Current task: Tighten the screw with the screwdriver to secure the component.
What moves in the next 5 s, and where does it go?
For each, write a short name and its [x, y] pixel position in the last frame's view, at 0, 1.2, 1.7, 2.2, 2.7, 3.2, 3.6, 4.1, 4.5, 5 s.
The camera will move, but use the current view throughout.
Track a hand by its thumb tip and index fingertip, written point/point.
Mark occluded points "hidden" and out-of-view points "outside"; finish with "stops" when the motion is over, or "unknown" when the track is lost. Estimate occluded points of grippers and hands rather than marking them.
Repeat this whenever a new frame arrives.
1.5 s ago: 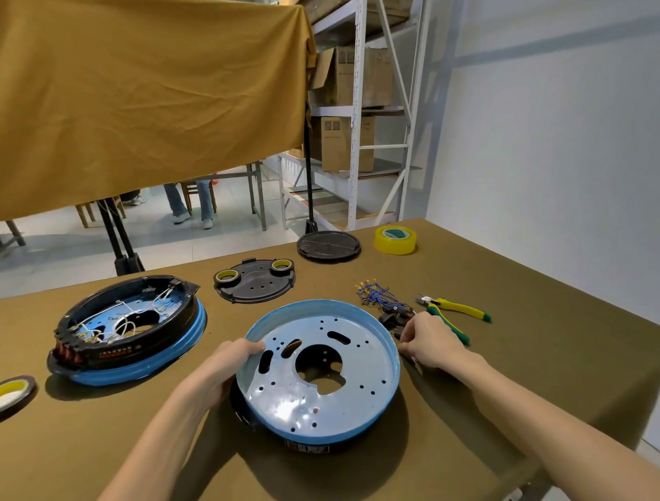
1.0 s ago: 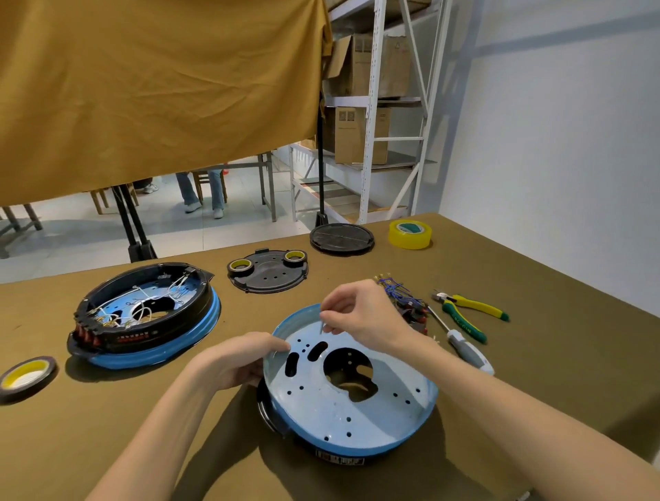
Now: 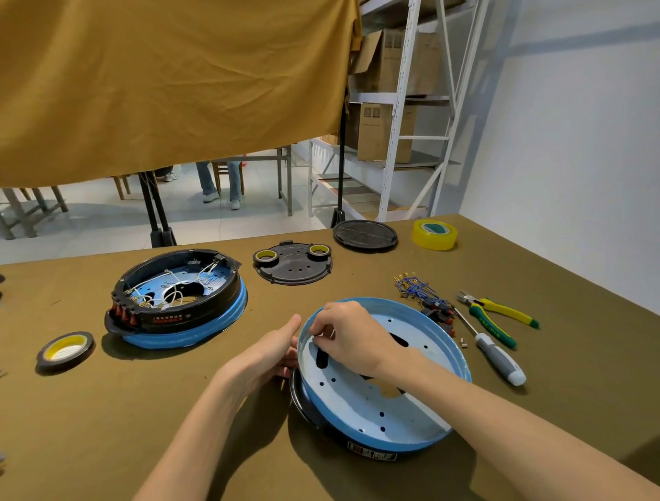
gray and white screwdriver: [493, 351] [493, 351] [493, 351] [493, 351] [493, 351] [493, 351] [493, 351] [518, 330] [476, 284] [420, 260]
left hand: [300, 315]/[315, 353] [302, 318]/[315, 354] [303, 319]/[316, 351] [308, 319]/[314, 352] [306, 319]/[315, 353] [321, 321]/[324, 351] [324, 341]/[325, 352] [329, 338]/[329, 351] [333, 330]/[331, 345] [317, 315]/[323, 349]
right hand: [319, 334]/[311, 333] [318, 336]/[312, 338] [307, 335]/[316, 336] [306, 336]/[316, 337] [311, 336]/[316, 336] [328, 319]/[333, 322] [466, 308]/[476, 303] [484, 333]/[485, 330] [414, 277]/[420, 275] [401, 247]/[414, 245]

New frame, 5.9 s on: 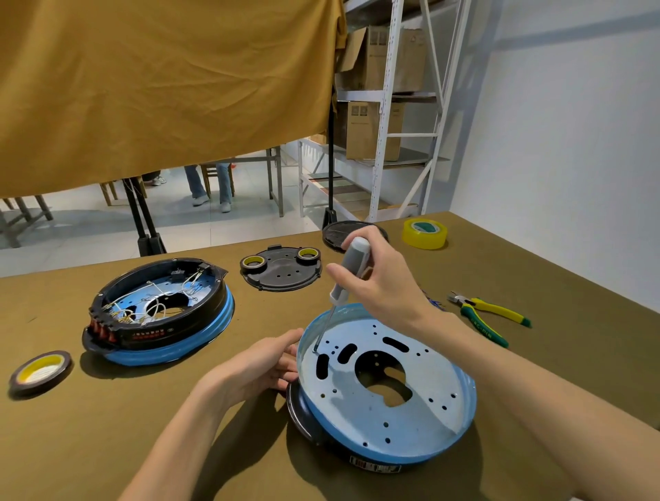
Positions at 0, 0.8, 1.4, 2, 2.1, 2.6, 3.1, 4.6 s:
blue and black round base without wires: [384, 387] [390, 399] [392, 401] [395, 404] [395, 405] [403, 410] [402, 400] [399, 407]
gray and white screwdriver: [344, 281] [315, 316] [316, 322] [305, 321] [304, 320] [308, 337] [319, 334] [310, 326]
small silver screw: [315, 351] [310, 381] [310, 385] [309, 389] [310, 391] [313, 404] [315, 389] [313, 392]
left hand: [307, 329]/[310, 360] [309, 355]/[299, 374] [307, 358]/[299, 379] [308, 360]/[288, 377] [308, 362]/[287, 377] [297, 377]/[277, 379] [295, 376]/[279, 374] [296, 383]/[287, 389]
right hand: [327, 265]/[344, 250] [304, 281]/[309, 260] [303, 286]/[313, 261] [289, 280]/[303, 257] [290, 291]/[302, 260] [290, 295]/[308, 272] [314, 297]/[320, 268] [300, 304]/[305, 271]

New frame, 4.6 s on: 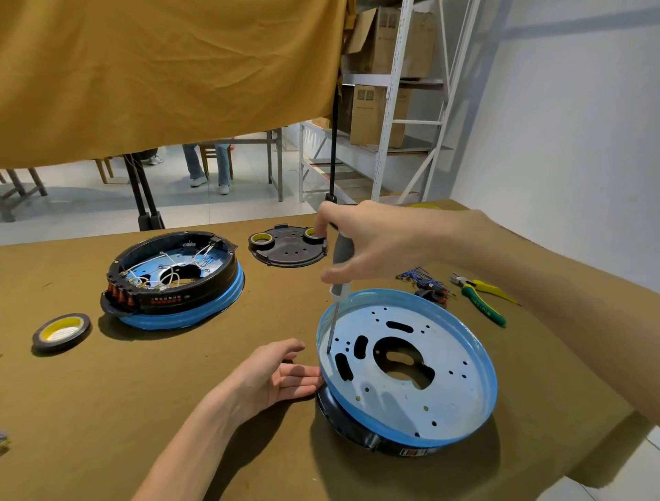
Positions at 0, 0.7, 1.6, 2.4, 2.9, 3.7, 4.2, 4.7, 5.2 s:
gray and white screwdriver: [339, 282] [346, 291] [344, 288] [350, 289] [347, 292] [347, 289] [349, 292] stops
left hand: [309, 348]/[299, 354] [309, 349]/[301, 356] [311, 342]/[300, 353] [309, 343]/[301, 354] [309, 344]/[300, 354] [308, 346]/[296, 350] stops
right hand: [322, 269]/[325, 239] [322, 266]/[324, 238] [330, 281]/[306, 231] [338, 279]/[338, 254] [331, 278]/[344, 271] [334, 296]/[345, 275] [337, 298]/[346, 277] [322, 287]/[355, 274] [334, 291]/[341, 276]

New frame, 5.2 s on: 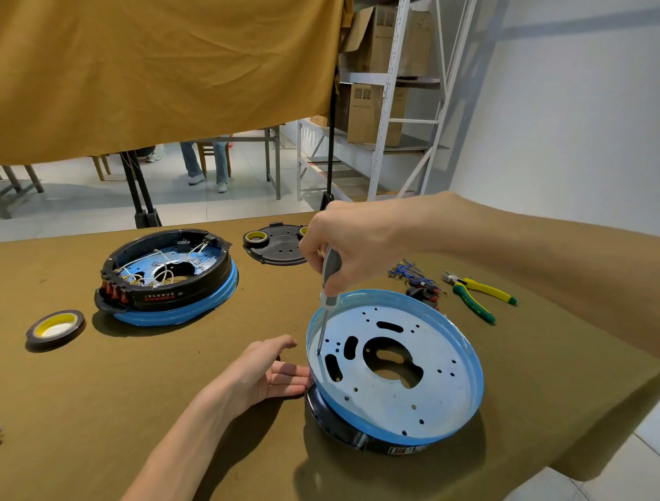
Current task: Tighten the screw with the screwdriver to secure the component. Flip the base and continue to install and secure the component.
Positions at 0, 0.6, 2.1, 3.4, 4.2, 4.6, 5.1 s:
blue and black round base without wires: [394, 371] [394, 372] [394, 364] [358, 320] [321, 295] [324, 328] [328, 329]
gray and white screwdriver: [329, 291] [332, 292] [494, 357] stops
small silver screw: [319, 354] [319, 355] [329, 343] [329, 343] hidden hidden hidden
left hand: [298, 342]/[285, 343] [300, 341]/[288, 341] [441, 418]/[414, 380] [371, 371]/[352, 360] [267, 259]/[278, 272] [256, 322]/[269, 335] [285, 315]/[278, 299]
right hand: [322, 288]/[329, 274] [320, 290]/[335, 273] [443, 319]/[454, 324] [430, 290]/[420, 287] [391, 295]/[391, 293] [388, 295]/[389, 293] [395, 299]/[395, 297]

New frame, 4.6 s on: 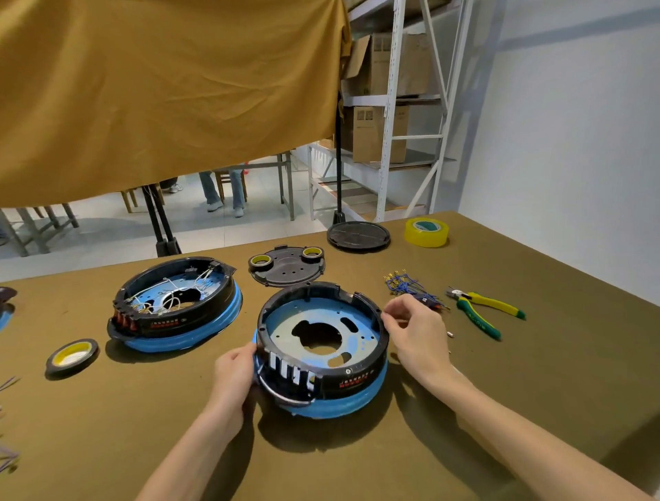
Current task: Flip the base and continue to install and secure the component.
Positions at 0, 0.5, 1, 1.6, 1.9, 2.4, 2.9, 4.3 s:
blue and black round base without wires: [321, 349] [323, 350] [336, 354] stops
left hand: [253, 345]/[266, 358] [280, 337]/[275, 322] [282, 334]/[269, 346] [287, 337]/[276, 330] [281, 327]/[279, 324] [279, 332]/[279, 325] stops
right hand: [383, 314]/[383, 312] [390, 318]/[388, 316] [391, 302]/[389, 299] [382, 294]/[376, 290] [382, 297]/[377, 292] [381, 296]/[376, 291] [381, 299]/[378, 294] [377, 301]/[378, 290]

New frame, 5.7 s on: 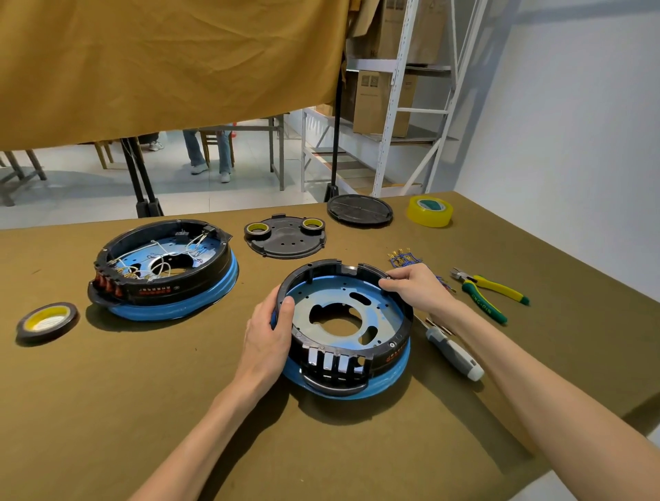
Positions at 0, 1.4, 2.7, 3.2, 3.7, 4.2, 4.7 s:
blue and black round base without wires: [342, 329] [347, 330] [312, 295] [313, 280] [362, 332] [339, 333] [342, 330]
small silver screw: hidden hidden hidden hidden [371, 375] [336, 382] [336, 382]
left hand: [289, 294]/[280, 279] [316, 297]/[303, 270] [386, 282]/[348, 228] [331, 230]/[319, 209] [307, 286]/[315, 293] [286, 298]/[288, 309] [289, 304]/[285, 312]
right hand: [380, 280]/[377, 290] [384, 280]/[381, 294] [381, 251]/[363, 253] [351, 254]/[365, 242] [379, 270]/[384, 276] [440, 294]/[437, 307] [425, 319]/[427, 318]

